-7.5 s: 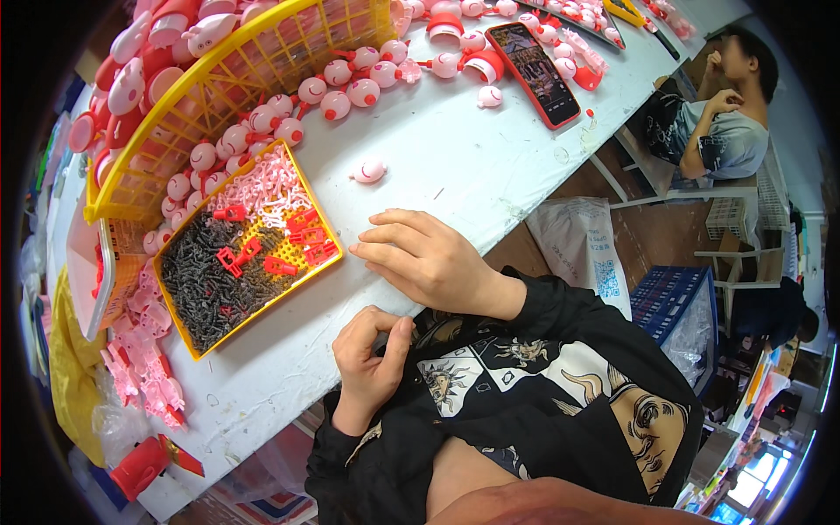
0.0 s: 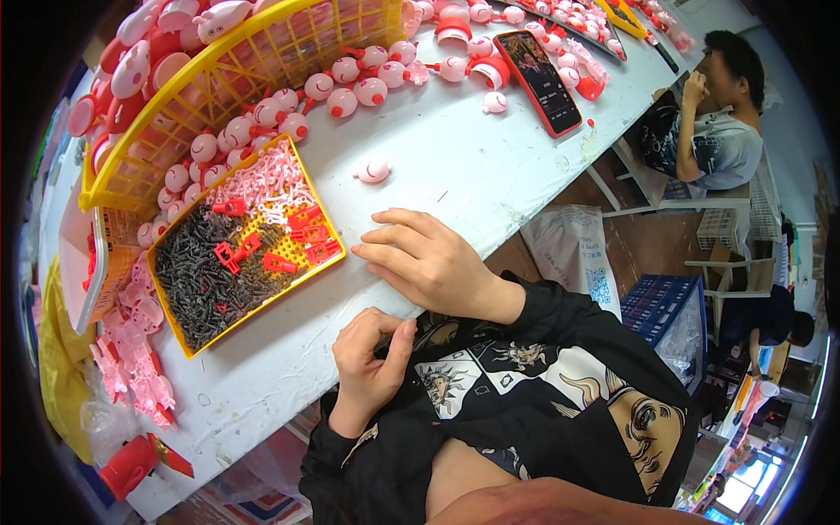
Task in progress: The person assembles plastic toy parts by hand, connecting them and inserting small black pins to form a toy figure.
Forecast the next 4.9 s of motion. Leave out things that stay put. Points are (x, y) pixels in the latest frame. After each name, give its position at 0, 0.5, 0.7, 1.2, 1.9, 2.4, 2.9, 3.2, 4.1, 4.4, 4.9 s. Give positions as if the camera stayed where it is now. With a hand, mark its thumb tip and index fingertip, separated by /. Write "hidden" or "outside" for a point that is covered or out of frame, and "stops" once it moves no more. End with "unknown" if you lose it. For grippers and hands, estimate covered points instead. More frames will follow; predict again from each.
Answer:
pink pig toy body shell: hidden hidden hidden hidden hidden hidden hidden hidden (311, 307) (327, 284) (328, 304)
left hand: (405, 321)/(400, 332) (406, 322)/(401, 333) (407, 321)/(403, 332) (412, 322)/(405, 332) (417, 322)/(409, 330) (418, 309)/(407, 320) (421, 311)/(411, 322) (410, 311)/(403, 319) (285, 294)/(270, 265) (316, 270)/(278, 222) (318, 339)/(298, 311)

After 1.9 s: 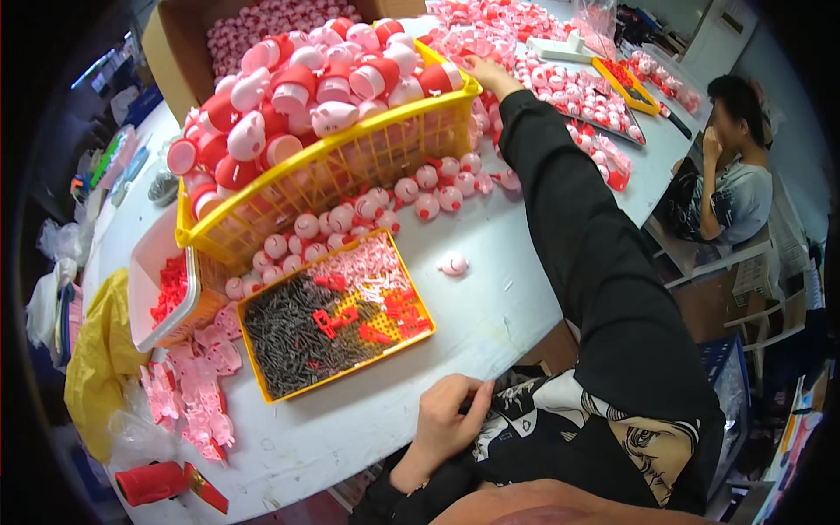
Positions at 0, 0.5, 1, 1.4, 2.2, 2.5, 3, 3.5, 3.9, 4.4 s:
pink pig toy body shell: hidden hidden hidden hidden (402, 362) (419, 344) (422, 358) (428, 347) (438, 350) (438, 347)
left hand: (487, 384)/(479, 390) (489, 373)/(478, 382) (491, 374)/(482, 383) (481, 375)/(475, 382) (384, 348)/(370, 324) (414, 330)/(383, 289) (408, 388)/(392, 363) (434, 376)/(416, 377) (334, 309)/(329, 294) (338, 311)/(335, 299)
right hand: (443, 66)/(465, 50) (463, 93)/(468, 86) (499, 81)/(492, 69) (571, 110)/(578, 83) (431, 354)/(397, 352) (444, 321)/(406, 362) (473, 302)/(412, 324) (466, 337)/(419, 340) (471, 342)/(424, 349) (471, 341)/(424, 346)

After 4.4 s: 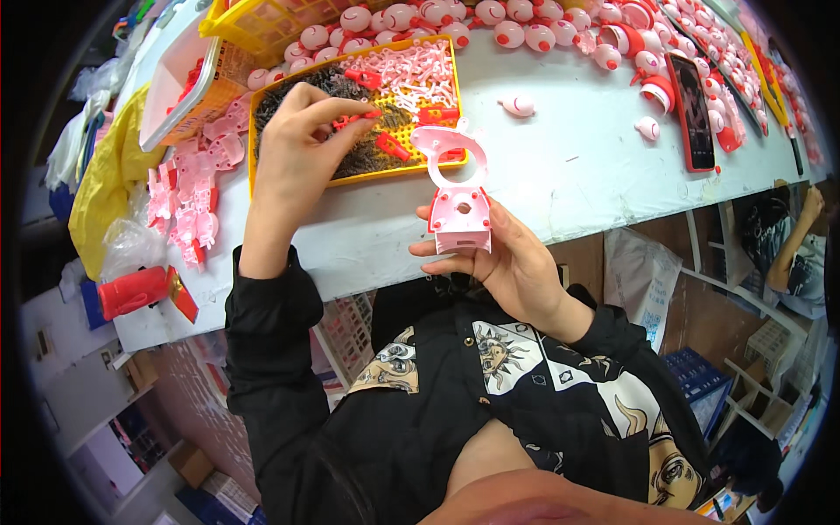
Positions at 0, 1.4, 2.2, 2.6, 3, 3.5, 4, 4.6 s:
pink pig toy body shell: (458, 194) (449, 191) (460, 195) (451, 196) (445, 199) (444, 225) (442, 243) (446, 221)
small red plastic insert: (360, 118) (457, 206) (467, 213) (455, 211) (449, 215) (445, 229) (444, 242) (446, 222)
round pink head with red stem: hidden hidden (391, 17) (361, 82) (366, 131) (426, 183) (439, 190) (436, 174)
left hand: (356, 122)/(357, 108) (434, 232)/(457, 205) (397, 19)/(396, 7) (355, 104)/(355, 52) (348, 151)/(352, 99) (406, 207)/(435, 157) (411, 217)/(432, 173) (421, 239)/(430, 223)
right hand: (499, 203)/(442, 188) (494, 208)/(453, 180) (501, 222)/(462, 186) (491, 217)/(452, 186) (485, 215)/(439, 195) (487, 225)/(434, 205) (482, 240)/(434, 210) (488, 218)/(437, 199)

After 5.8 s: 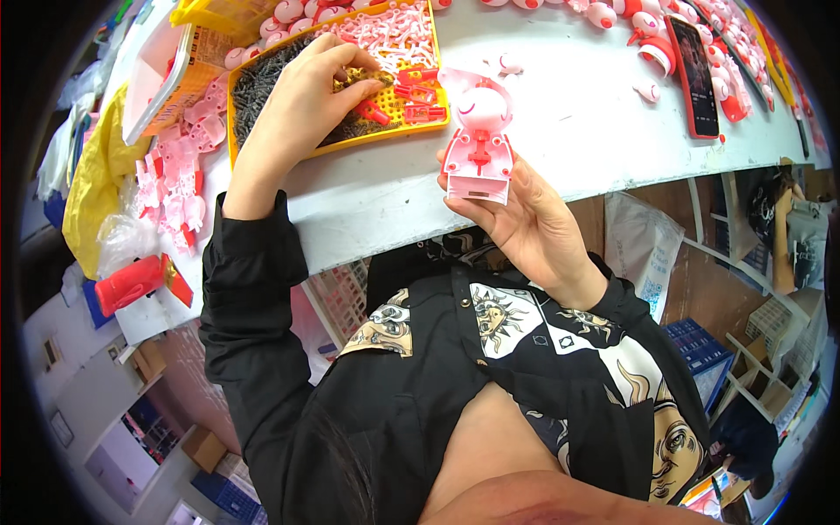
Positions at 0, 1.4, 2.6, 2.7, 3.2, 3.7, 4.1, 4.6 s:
pink pig toy body shell: (478, 148) (481, 140) (441, 188) (443, 188) (450, 169) (458, 150) (454, 160) (494, 130)
small red plastic insert: (479, 157) (481, 152) (443, 192) (446, 191) (452, 175) (459, 159) (455, 170) (495, 139)
round pink head with red stem: (480, 110) (487, 104) (440, 138) (441, 139) (450, 125) (458, 112) (455, 122) (504, 93)
small pink toy arm: hidden (404, 47) (468, 176) (470, 173) (477, 158) (484, 144) (479, 157) (524, 127)
small pink toy arm: hidden hidden hidden hidden (382, 65) (402, 100) (393, 121) (382, 127)
left hand: (374, 82)/(370, 68) (385, 65)/(390, 50) (450, 163)/(395, 150) (446, 166)/(398, 150) (365, 62)/(363, 51) (376, 123)/(390, 71) (375, 137)/(385, 108) (369, 132)/(375, 115)
right hand: (519, 164)/(476, 134) (516, 159)/(479, 128) (480, 188)/(449, 168) (481, 189)/(449, 166) unknown

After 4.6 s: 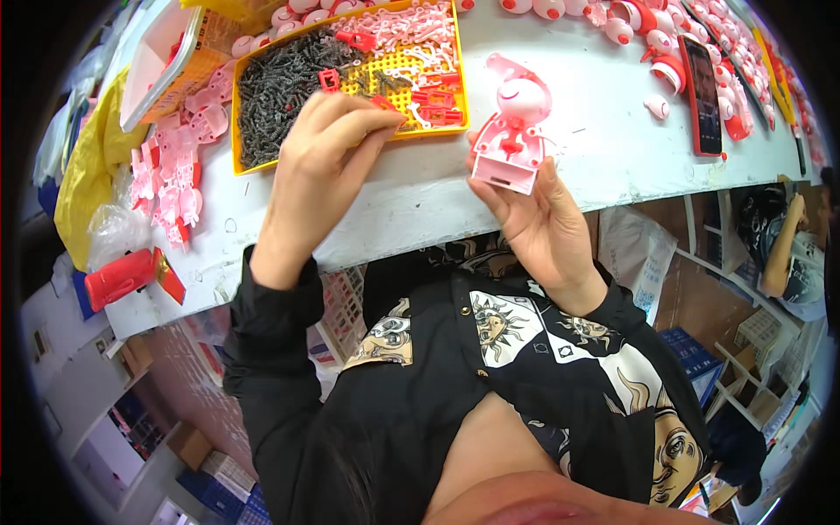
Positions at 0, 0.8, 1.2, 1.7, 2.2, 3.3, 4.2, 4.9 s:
pink pig toy body shell: (511, 138) (478, 156) (479, 175) (489, 168) (492, 163) (485, 166) (501, 155) hidden
small red plastic insert: (511, 147) (478, 164) (479, 183) (488, 175) (491, 172) hidden (500, 165) hidden
round pink head with red stem: (522, 101) (482, 114) (483, 133) (496, 126) (501, 123) (481, 126) (515, 119) hidden
small pink toy arm: (541, 136) (506, 150) (507, 169) (518, 163) (522, 163) (503, 165) (528, 156) hidden
small pink toy arm: (398, 127) (456, 143) (457, 163) (451, 152) (455, 149) hidden (468, 137) hidden
left hand: (383, 132)/(391, 115) (432, 146)/(440, 137) (435, 164)/(438, 156) (374, 65)/(371, 57) (396, 85)/(394, 76) (454, 185)/(485, 166) (341, 54)/(346, 39) (315, 93)/(324, 77)
right hand: (553, 157)/(505, 127) (522, 171)/(481, 142) (527, 193)/(473, 160) (533, 186)/(482, 154) (532, 186)/(478, 145) (522, 184)/(470, 149) (540, 179)/(483, 140) unknown

